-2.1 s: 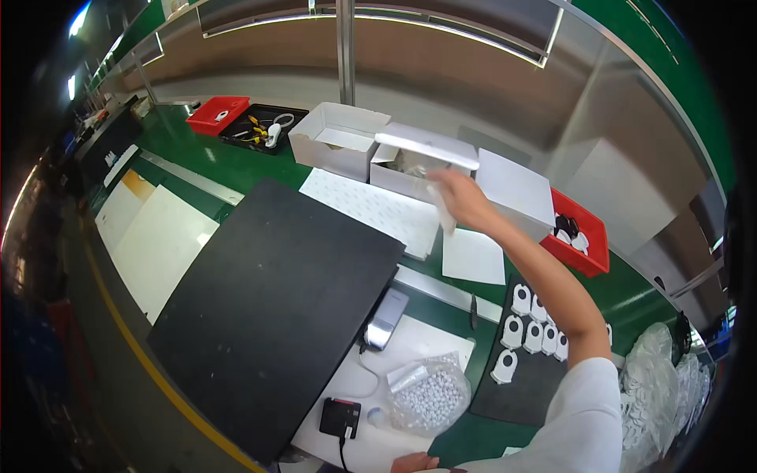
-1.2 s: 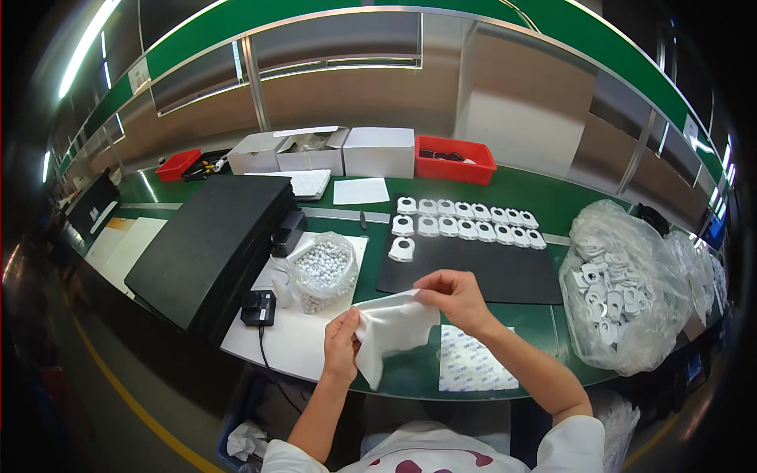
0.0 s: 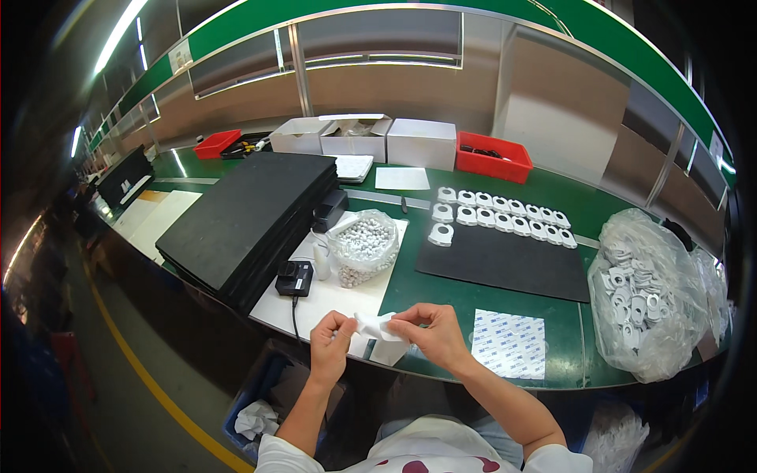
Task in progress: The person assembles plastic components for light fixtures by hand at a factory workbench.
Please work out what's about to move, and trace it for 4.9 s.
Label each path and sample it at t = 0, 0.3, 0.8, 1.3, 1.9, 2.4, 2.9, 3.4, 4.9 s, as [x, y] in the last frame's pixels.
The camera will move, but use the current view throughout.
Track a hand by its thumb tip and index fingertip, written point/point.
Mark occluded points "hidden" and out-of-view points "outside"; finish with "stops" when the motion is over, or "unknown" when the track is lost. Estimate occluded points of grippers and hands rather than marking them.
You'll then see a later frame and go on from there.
white wiping cloth: [381, 332] [381, 292] [357, 284] [386, 292] [391, 143] [363, 214] stops
white wiping cloth: hidden [295, 293] [328, 277] [346, 316] stops
handful of small white caps: hidden hidden hidden hidden hidden hidden hidden [567, 300] [567, 275]
left hand: [350, 317]/[349, 328] [285, 275]/[289, 282] [340, 274]/[346, 284] [370, 276]/[381, 265] [355, 251]/[359, 247] [355, 246]/[357, 240] [442, 267]/[448, 271] [571, 291]/[573, 288] [571, 265]/[572, 262]
right hand: [397, 323]/[396, 321] [382, 269]/[382, 270] [358, 268]/[353, 267] [372, 263]/[369, 255] [389, 115]/[386, 112] [373, 151]/[374, 163] [567, 241]/[561, 232] unknown

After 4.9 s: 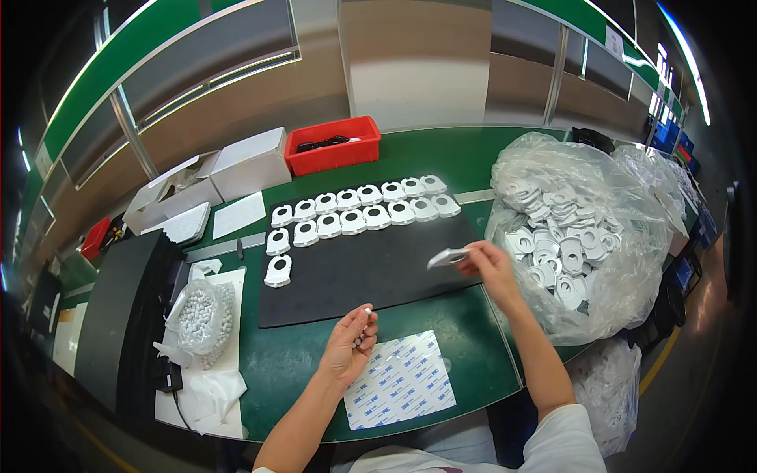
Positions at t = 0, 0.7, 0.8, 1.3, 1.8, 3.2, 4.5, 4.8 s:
handful of small white caps: [361, 337] [359, 343] [355, 344] [344, 335] [349, 334] [339, 340] [338, 335] [346, 340]
white plastic plate with round hole: [448, 258] [425, 285] [421, 286] [396, 351] [406, 331] [387, 263] [303, 266] [303, 266]
left hand: [365, 316]/[370, 307] [366, 321]/[368, 310] [363, 322]/[365, 311] [349, 313]/[351, 305] [352, 311]/[356, 303] [325, 309]/[344, 328] [333, 320]/[341, 304] [337, 313]/[349, 312]
right hand: [475, 248]/[469, 253] [436, 290]/[435, 280] [432, 293]/[431, 285] [402, 351]/[402, 345] [413, 333]/[413, 326] [395, 269]/[394, 263] [528, 249]/[525, 234] [532, 255]/[530, 242]

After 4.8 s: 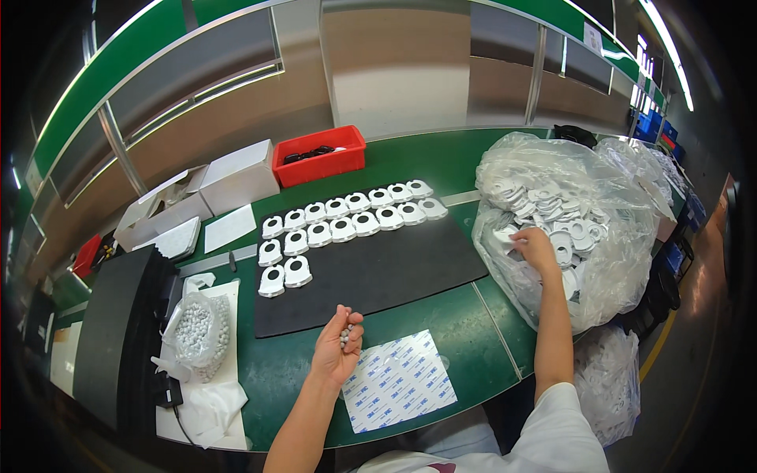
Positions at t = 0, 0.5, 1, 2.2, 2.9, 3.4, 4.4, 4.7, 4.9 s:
handful of small white caps: [347, 335] [348, 334] [342, 329] [376, 332] [340, 332] [336, 339] [344, 341] stops
white plastic plate with round hole: [509, 238] [461, 255] [387, 343] [416, 301] [342, 259] [320, 266] stops
white plastic plate with round hole: hidden hidden hidden hidden hidden hidden [504, 238] [417, 323] [390, 342]
left hand: [336, 309]/[348, 307] [348, 310]/[354, 299] [343, 306]/[345, 301] [400, 326]/[394, 323] [342, 313]/[346, 306] [335, 313]/[342, 308] [346, 316]/[352, 311] [345, 315]/[348, 307] [343, 314]/[347, 305]
right hand: [518, 246]/[515, 234] [466, 265]/[464, 256] [400, 347]/[397, 339] [424, 308]/[421, 302] [349, 259]/[355, 245] [347, 252]/[352, 248] [509, 232]/[506, 231] [423, 332]/[420, 321] [401, 348]/[398, 341]

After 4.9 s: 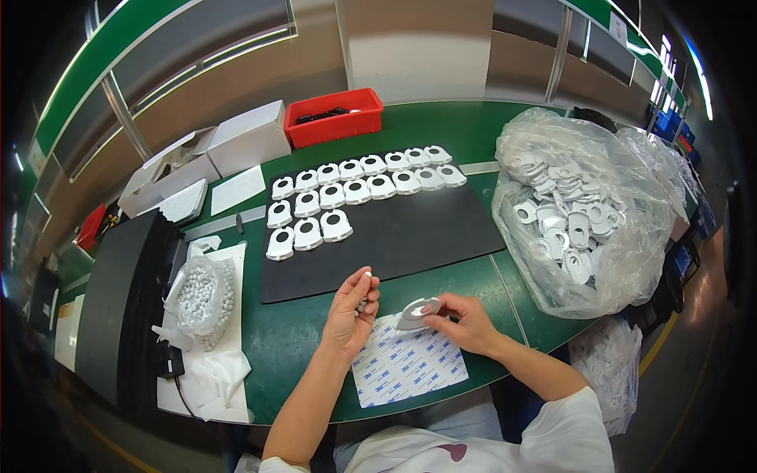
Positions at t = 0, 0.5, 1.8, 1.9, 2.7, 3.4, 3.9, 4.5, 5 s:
handful of small white caps: [362, 305] [366, 304] [364, 303] [362, 302] [374, 310] [365, 317] [369, 309] [367, 306] [381, 307]
white plastic plate with round hole: [418, 315] [415, 319] [386, 210] [385, 211] [369, 220] stops
white plastic plate with round hole: hidden hidden hidden hidden hidden [555, 173] [449, 263] [415, 326] [417, 251]
left hand: [364, 280]/[368, 270] [368, 277]/[374, 271] [365, 282]/[371, 272] [363, 284]/[369, 272] [374, 281]/[381, 277] [372, 287]/[381, 281] [374, 283]/[378, 276] [372, 279]/[377, 273] [387, 286]/[389, 280]
right hand: [428, 322]/[425, 314] [426, 326]/[426, 319] [396, 211]/[401, 197] [391, 211]/[397, 198] [541, 205]/[538, 199] [558, 183]/[560, 187] [467, 271]/[462, 268] [433, 325]/[429, 318] [435, 259]/[427, 253]

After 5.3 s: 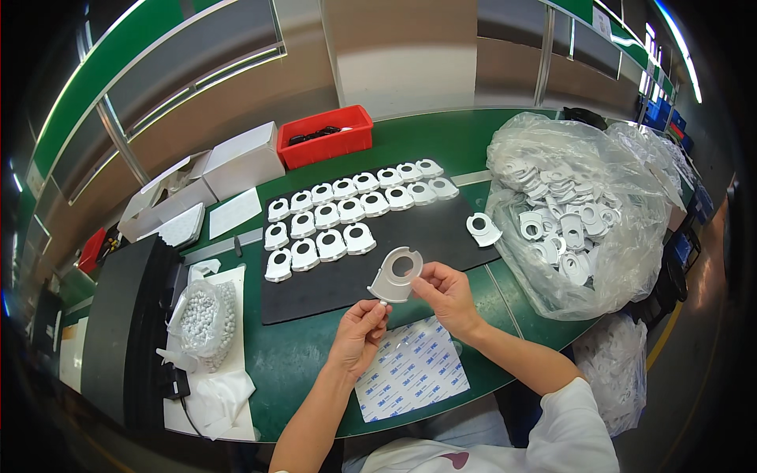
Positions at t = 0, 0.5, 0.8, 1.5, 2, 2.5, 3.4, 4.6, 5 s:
handful of small white caps: [371, 329] [361, 323] [361, 326] [362, 335] [356, 333] [358, 326] [375, 331] [380, 337] [396, 338]
white plastic plate with round hole: [396, 276] [398, 231] [391, 229] stops
white plastic plate with round hole: [483, 229] [483, 229] [483, 229] [489, 231] [498, 233] [411, 335] [402, 276] [417, 224] [417, 224]
left hand: [379, 307]/[378, 305] [361, 301]/[366, 295] [365, 312]/[369, 296] [366, 305]/[372, 293] [360, 306]/[366, 301] [361, 302]/[364, 294] [382, 309]/[383, 304] [380, 305]/[389, 300] [390, 303]/[402, 304]
right hand: [415, 282]/[410, 278] [414, 229]/[411, 223] [405, 219]/[406, 218] [490, 246]/[507, 227] [509, 251]/[512, 244] [423, 347]/[420, 339] [417, 298]/[415, 290] [473, 209]/[475, 204] [558, 228]/[575, 221]

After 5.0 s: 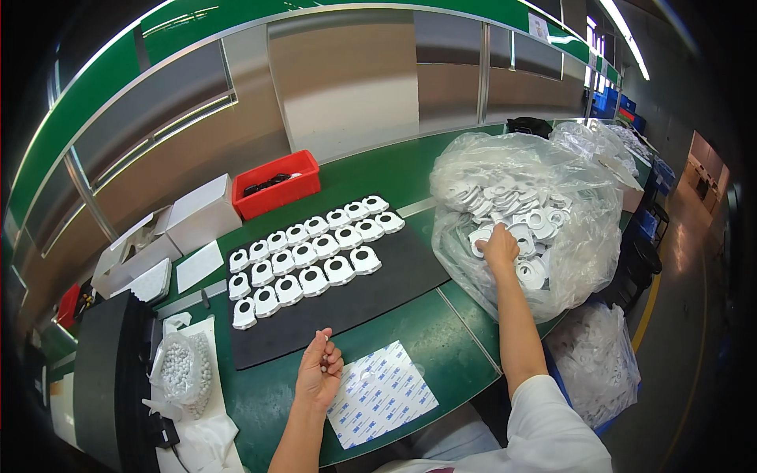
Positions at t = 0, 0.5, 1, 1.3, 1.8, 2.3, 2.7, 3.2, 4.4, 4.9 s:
handful of small white caps: [325, 362] [309, 359] [296, 355] [296, 351] [314, 355] [331, 356] [334, 358] [336, 358] [303, 362] [288, 359]
white plastic plate with round hole: [483, 242] [386, 288] [344, 347] [338, 362] [355, 318] [361, 318] [359, 320] [363, 302] [365, 257] [365, 257]
white plastic plate with round hole: hidden hidden hidden hidden hidden hidden hidden hidden [476, 245] [384, 264]
left hand: [315, 334]/[326, 334] [309, 337]/[309, 327] [295, 333]/[298, 327] [294, 331]/[298, 327] [317, 334]/[321, 327] [342, 339]/[344, 332] [346, 342]/[349, 336] [341, 340]/[346, 331] [294, 336]/[305, 337] [285, 339]/[291, 332]
right hand: [479, 244]/[497, 234] [389, 288]/[391, 277] [343, 346]/[343, 339] [339, 364]/[335, 356] [357, 313]/[357, 310] [366, 309]/[363, 309] [364, 310]/[361, 311] [365, 289]/[365, 283] [481, 246]/[469, 242] [402, 272]/[402, 270]

